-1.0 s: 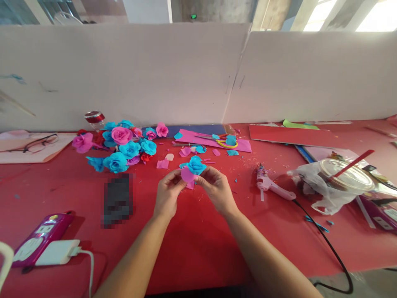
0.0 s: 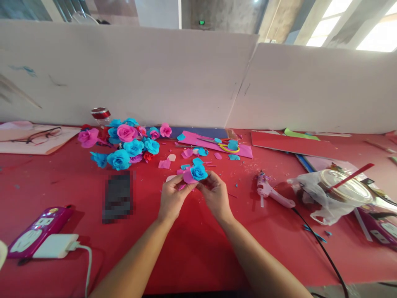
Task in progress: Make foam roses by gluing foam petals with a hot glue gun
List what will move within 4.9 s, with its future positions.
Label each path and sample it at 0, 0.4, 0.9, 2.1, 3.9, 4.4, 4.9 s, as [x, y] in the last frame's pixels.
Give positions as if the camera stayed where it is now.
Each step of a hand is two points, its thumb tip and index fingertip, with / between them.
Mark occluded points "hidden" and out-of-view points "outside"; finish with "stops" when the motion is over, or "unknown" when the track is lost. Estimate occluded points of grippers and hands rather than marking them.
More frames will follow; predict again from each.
blue foam rose with pink outer petal: [197, 173] [194, 171] [194, 176] [187, 164] [195, 165] stops
pink hot glue gun: [269, 190] [269, 190] [269, 190] [264, 187] [222, 186] [226, 187] [244, 190]
right hand: [194, 181]/[197, 178] [195, 183]/[201, 175] [196, 186]/[201, 176] [276, 201]/[269, 190] [218, 193]/[223, 208] [220, 193]/[225, 208] unknown

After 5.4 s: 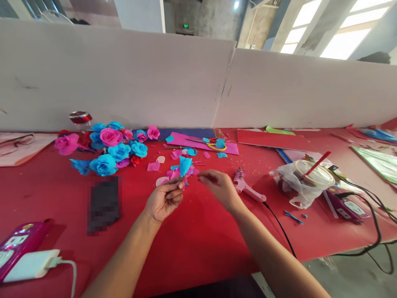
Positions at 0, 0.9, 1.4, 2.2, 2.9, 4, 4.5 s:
blue foam rose with pink outer petal: [184, 166] [185, 168] [184, 172] [184, 166] [175, 163] [153, 160] [154, 157]
left hand: [180, 186]/[181, 181] [180, 186]/[182, 181] [181, 189]/[181, 186] [184, 182]/[181, 177] [179, 182]/[176, 176] [155, 176]/[152, 169] [164, 171]/[161, 171]
right hand: [205, 178]/[201, 178] [199, 167]/[195, 168] [206, 168]/[199, 162] [186, 179]/[186, 174] [195, 175]/[193, 174] [179, 171]/[170, 172] [181, 170]/[181, 171]

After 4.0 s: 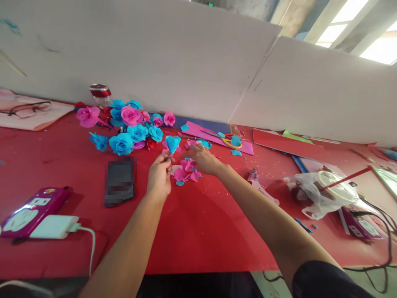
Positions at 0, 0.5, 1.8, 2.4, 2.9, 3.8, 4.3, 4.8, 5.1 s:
blue foam rose with pink outer petal: [172, 146] [176, 144] [192, 151] [200, 151] [215, 158] [203, 151] [210, 155] stops
pink hot glue gun: [257, 183] [257, 183] [257, 183] [257, 183] [257, 183] [253, 185] [240, 175] stops
pink foam petal: hidden [194, 161] [223, 151] [207, 175] [217, 178] stops
left hand: [173, 163]/[171, 155] [184, 159]/[181, 159] [192, 163]/[190, 163] [197, 163]/[194, 158] [213, 168]/[210, 165] [207, 164]/[204, 162] [214, 170]/[209, 170] stops
right hand: [194, 162]/[185, 161] [201, 160]/[199, 161] [227, 153]/[223, 152] [213, 176]/[209, 168] [219, 168]/[234, 161] [263, 197]/[260, 189] [242, 184]/[236, 189] [238, 184]/[230, 187] [238, 186]/[235, 191]

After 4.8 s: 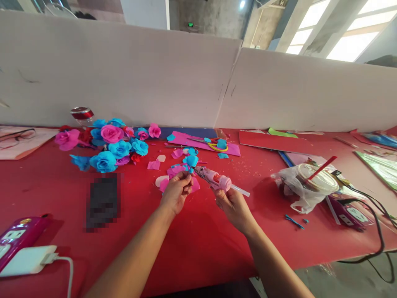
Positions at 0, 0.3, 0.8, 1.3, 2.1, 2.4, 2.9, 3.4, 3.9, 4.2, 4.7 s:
blue foam rose with pink outer petal: [190, 163] [191, 163] [190, 160] [189, 160] [168, 155] [182, 160] [187, 163] stops
pink hot glue gun: [216, 180] [217, 181] [218, 179] [224, 178] [249, 183] stops
pink foam petal: [195, 185] [195, 185] [195, 185] [195, 185] [190, 174] [199, 164] [201, 165] [199, 163] [190, 168] [188, 168] [186, 168]
left hand: [195, 176]/[190, 177] [195, 176]/[190, 176] [192, 177]/[190, 176] [188, 177]/[189, 175] [174, 167]/[174, 166] [187, 174]/[187, 174] [189, 177]/[187, 175] [190, 175]/[185, 173] [189, 172]/[187, 176] [188, 173]/[187, 176] [189, 173]/[189, 171]
right hand: [215, 188]/[211, 192] [215, 190]/[217, 196] [217, 188]/[214, 193] [223, 186]/[223, 190] [194, 174]/[193, 174] [198, 166]/[195, 167] [202, 165]/[196, 166] [200, 168]/[192, 165] [198, 172]/[193, 170] [194, 172]/[194, 169] [192, 173]/[195, 171]

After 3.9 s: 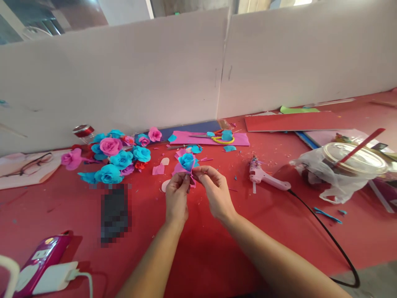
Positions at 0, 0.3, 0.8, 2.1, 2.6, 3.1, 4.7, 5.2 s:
blue foam rose with pink outer petal: [187, 162] [187, 163] [188, 163] [190, 163] [188, 165] [189, 163] [190, 169] [194, 172]
pink foam petal: [190, 171] [188, 171] [185, 172] [185, 172] [186, 173] [187, 172] [204, 171] [207, 173]
left hand: [191, 175]/[190, 179] [190, 176]/[190, 179] [191, 176]/[191, 174] [193, 176]/[196, 174] [194, 176]/[191, 167] [191, 174]/[194, 173] [185, 174]/[182, 170] unknown
right hand: [199, 174]/[194, 173] [194, 175]/[194, 172] [191, 177]/[195, 173] [194, 177]/[197, 176] [193, 175]/[191, 169] [194, 173]/[190, 168] [204, 171]/[203, 174] [206, 170]/[205, 174]

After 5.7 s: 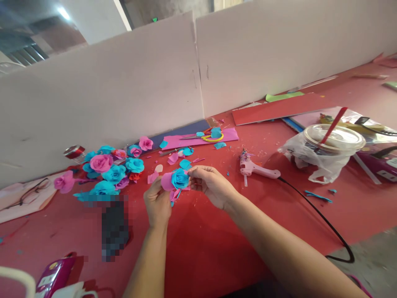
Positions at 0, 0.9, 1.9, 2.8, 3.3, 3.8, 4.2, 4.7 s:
blue foam rose with pink outer petal: [179, 179] [171, 172] [175, 168] [178, 178] [169, 177] [174, 178] [175, 172] [161, 169]
pink foam petal: [189, 178] [181, 176] [183, 172] [182, 187] [180, 174] [185, 175] [185, 173] hidden
left hand: [174, 182]/[172, 181] [177, 179]/[175, 179] [180, 180]/[178, 178] [182, 184]/[182, 180] unknown
right hand: [190, 173]/[190, 178] [189, 172]/[186, 176] [179, 184]/[177, 183] [185, 183]/[183, 185] [184, 177]/[187, 179] [190, 171]/[191, 177] [191, 170]/[195, 166] [213, 171]/[209, 167]

